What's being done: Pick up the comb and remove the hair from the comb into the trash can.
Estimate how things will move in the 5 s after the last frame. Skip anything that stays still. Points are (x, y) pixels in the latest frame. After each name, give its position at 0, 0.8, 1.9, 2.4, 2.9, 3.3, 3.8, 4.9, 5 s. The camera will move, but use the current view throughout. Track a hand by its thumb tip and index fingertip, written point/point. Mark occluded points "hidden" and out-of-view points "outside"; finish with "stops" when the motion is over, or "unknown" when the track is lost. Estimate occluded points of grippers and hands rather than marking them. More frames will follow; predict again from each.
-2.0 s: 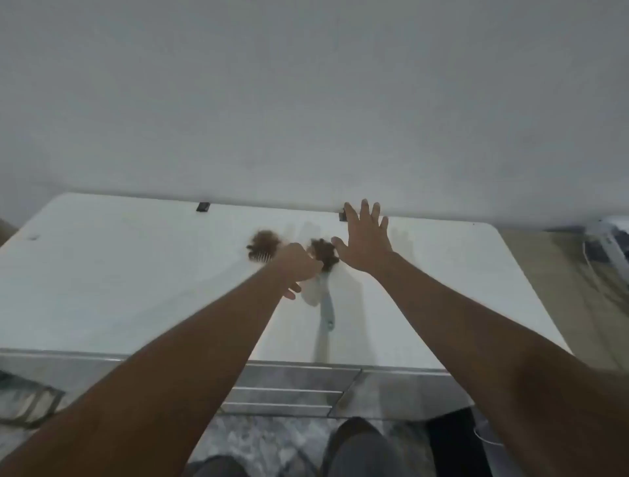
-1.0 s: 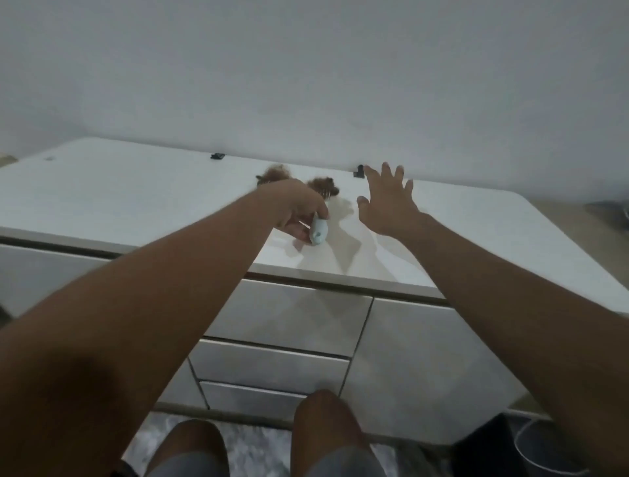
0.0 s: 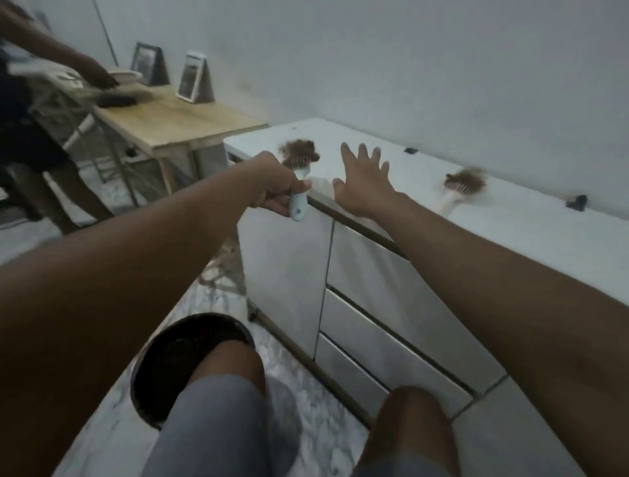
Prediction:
mint green hairbrush: (299, 177) (181, 314) (185, 346) (169, 363) (176, 357) (163, 357) stops
clump of brown hair: (299, 152) (178, 290) (184, 324) (169, 342) (178, 331) (161, 334) (163, 339) (167, 334) (159, 337)
left hand: (313, 188)/(294, 196) (194, 324)/(186, 329) (189, 354)/(196, 349) (173, 371)/(181, 371) (176, 366)/(186, 366) (164, 366)/(176, 362) stops
right hand: (338, 180)/(348, 145) (208, 297)/(217, 277) (199, 332)/(203, 329) (194, 336)/(192, 337) (207, 315)/(206, 317) (187, 330)/(195, 323) (177, 348)/(182, 342) (212, 326)/(210, 330) (207, 344)/(205, 343)

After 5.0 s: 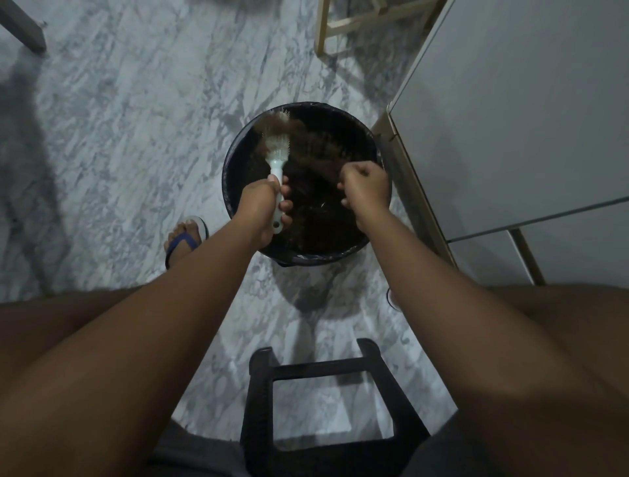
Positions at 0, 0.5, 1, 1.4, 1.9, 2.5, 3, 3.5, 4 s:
mint green hairbrush: (276, 169) (286, 169) (259, 178) (272, 172) (289, 164) (291, 170) (286, 170) (289, 169) (272, 180)
clump of brown hair: (281, 131) (288, 129) (267, 140) (270, 132) (288, 117) (290, 129) (285, 127) (289, 128) (273, 141)
left hand: (276, 180)/(289, 182) (281, 187)/(294, 188) (262, 186)/(275, 188) (271, 183)/(284, 184) (286, 173)/(300, 178) (287, 182)/(302, 185) (284, 181)/(298, 184) (288, 178)/(303, 184) (273, 189)/(287, 193)
right hand: (344, 173)/(342, 170) (304, 136)/(314, 124) (362, 114)/(363, 128) (329, 193)/(347, 160) (309, 153)/(308, 148) (340, 129)/(340, 117) (319, 156)/(336, 127) (313, 154)/(313, 152) (348, 93)/(349, 93)

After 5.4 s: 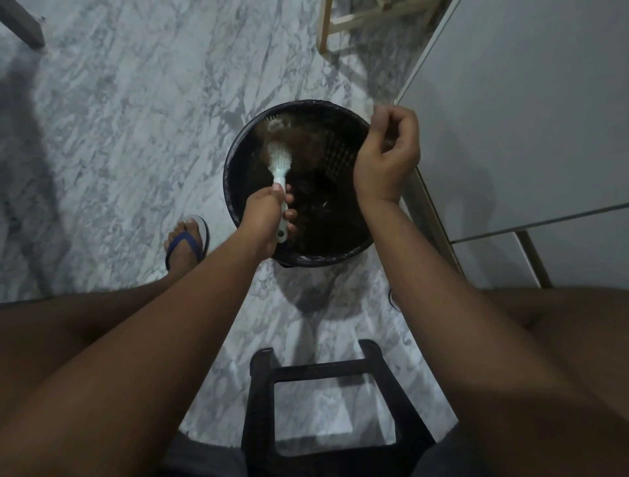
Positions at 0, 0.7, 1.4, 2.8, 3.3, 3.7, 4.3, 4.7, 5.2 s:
mint green hairbrush: (279, 177) (276, 174) (296, 170) (302, 180) (277, 182) (299, 177) (285, 181) (295, 179) (301, 186)
clump of brown hair: (293, 141) (294, 141) (303, 132) (304, 143) (335, 125) hidden hidden hidden hidden
left hand: (279, 186)/(292, 190) (277, 184)/(290, 187) (293, 180)/(305, 187) (299, 190)/(309, 197) (276, 190)/(290, 195) (298, 186)/(308, 195) (284, 188)/(296, 195) (293, 189)/(305, 194) (298, 202)/(310, 203)
right hand: (381, 114)/(375, 121) (339, 105)/(336, 106) (304, 144)/(310, 153) (316, 137)/(317, 135) (359, 117)/(357, 121) (289, 157)/(320, 129) (332, 106)/(336, 124) (308, 144)/(335, 133) (328, 124)/(324, 137)

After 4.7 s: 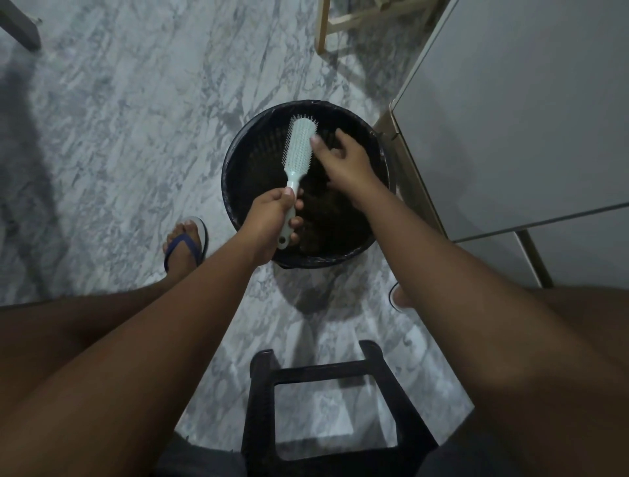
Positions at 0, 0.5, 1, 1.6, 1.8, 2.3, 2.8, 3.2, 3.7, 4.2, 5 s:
mint green hairbrush: (294, 180) (300, 187) (298, 183) (305, 186) (310, 188) (306, 189) (304, 186) (293, 181) (294, 181) (302, 185) (306, 185)
left hand: (292, 190)/(304, 195) (296, 203)/(308, 204) (299, 197)/(311, 190) (305, 208)/(315, 196) (308, 211)/(319, 197) (299, 207)/(312, 197) (301, 205)/(314, 195) (291, 199)/(302, 190) (292, 199)/(306, 191) (297, 207)/(315, 198) (303, 208)/(315, 195)
right hand: (306, 145)/(333, 133) (327, 124)/(323, 137) (306, 146)/(324, 140) (297, 123)/(315, 113) (297, 126)/(302, 126) (340, 121)/(330, 128) (319, 141)/(319, 156) (329, 155)/(326, 153) (310, 168)/(310, 167) (325, 129)/(324, 128) (338, 113)/(329, 128)

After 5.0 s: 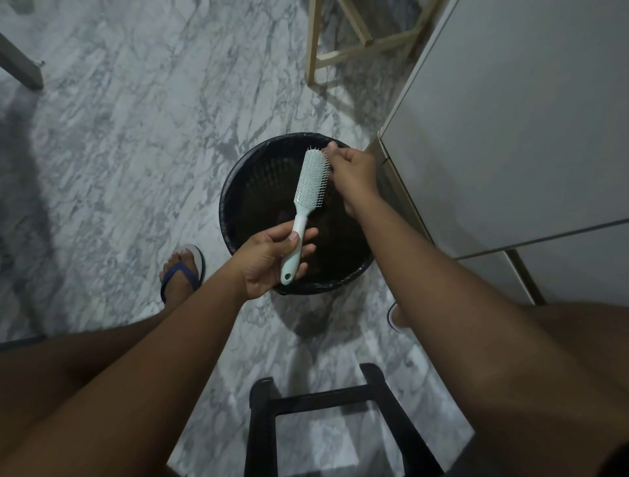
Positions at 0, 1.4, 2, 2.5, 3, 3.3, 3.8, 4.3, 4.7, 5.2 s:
mint green hairbrush: (302, 214) (302, 215) (299, 217) (292, 214) (304, 213) (308, 216) (296, 212) (289, 214) (297, 210) (306, 220)
right hand: (329, 146)/(322, 159) (313, 133)/(323, 163) (309, 170)/(315, 169) (302, 197)/(315, 160) (283, 189)/(309, 145) (308, 144)/(312, 153) (305, 190)/(309, 176) (308, 199)/(310, 184) (329, 165)/(320, 170) (300, 149)/(303, 163)

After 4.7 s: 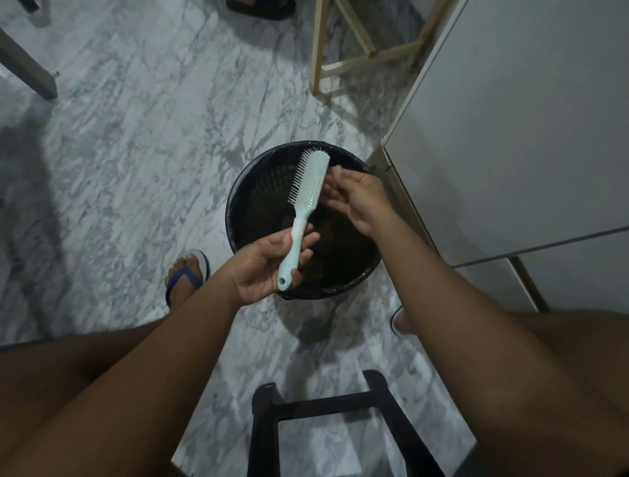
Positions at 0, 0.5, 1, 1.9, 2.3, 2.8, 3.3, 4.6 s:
mint green hairbrush: (302, 216) (311, 225) (302, 223) (296, 225) (309, 221) (305, 223) (290, 226) (307, 229)
left hand: (295, 241)/(314, 230) (305, 248)/(317, 234) (299, 244)/(312, 232) (292, 247)/(303, 234) (303, 245)/(315, 230) (299, 248)/(311, 232) (287, 247)/(300, 234) (301, 249)/(314, 235)
right hand: (334, 173)/(324, 177) (306, 157)/(308, 171) (333, 166)/(319, 177) (317, 154)/(316, 161) (322, 140)/(320, 156) (327, 137)/(324, 146) (338, 145)/(328, 171) (295, 179)/(311, 161)

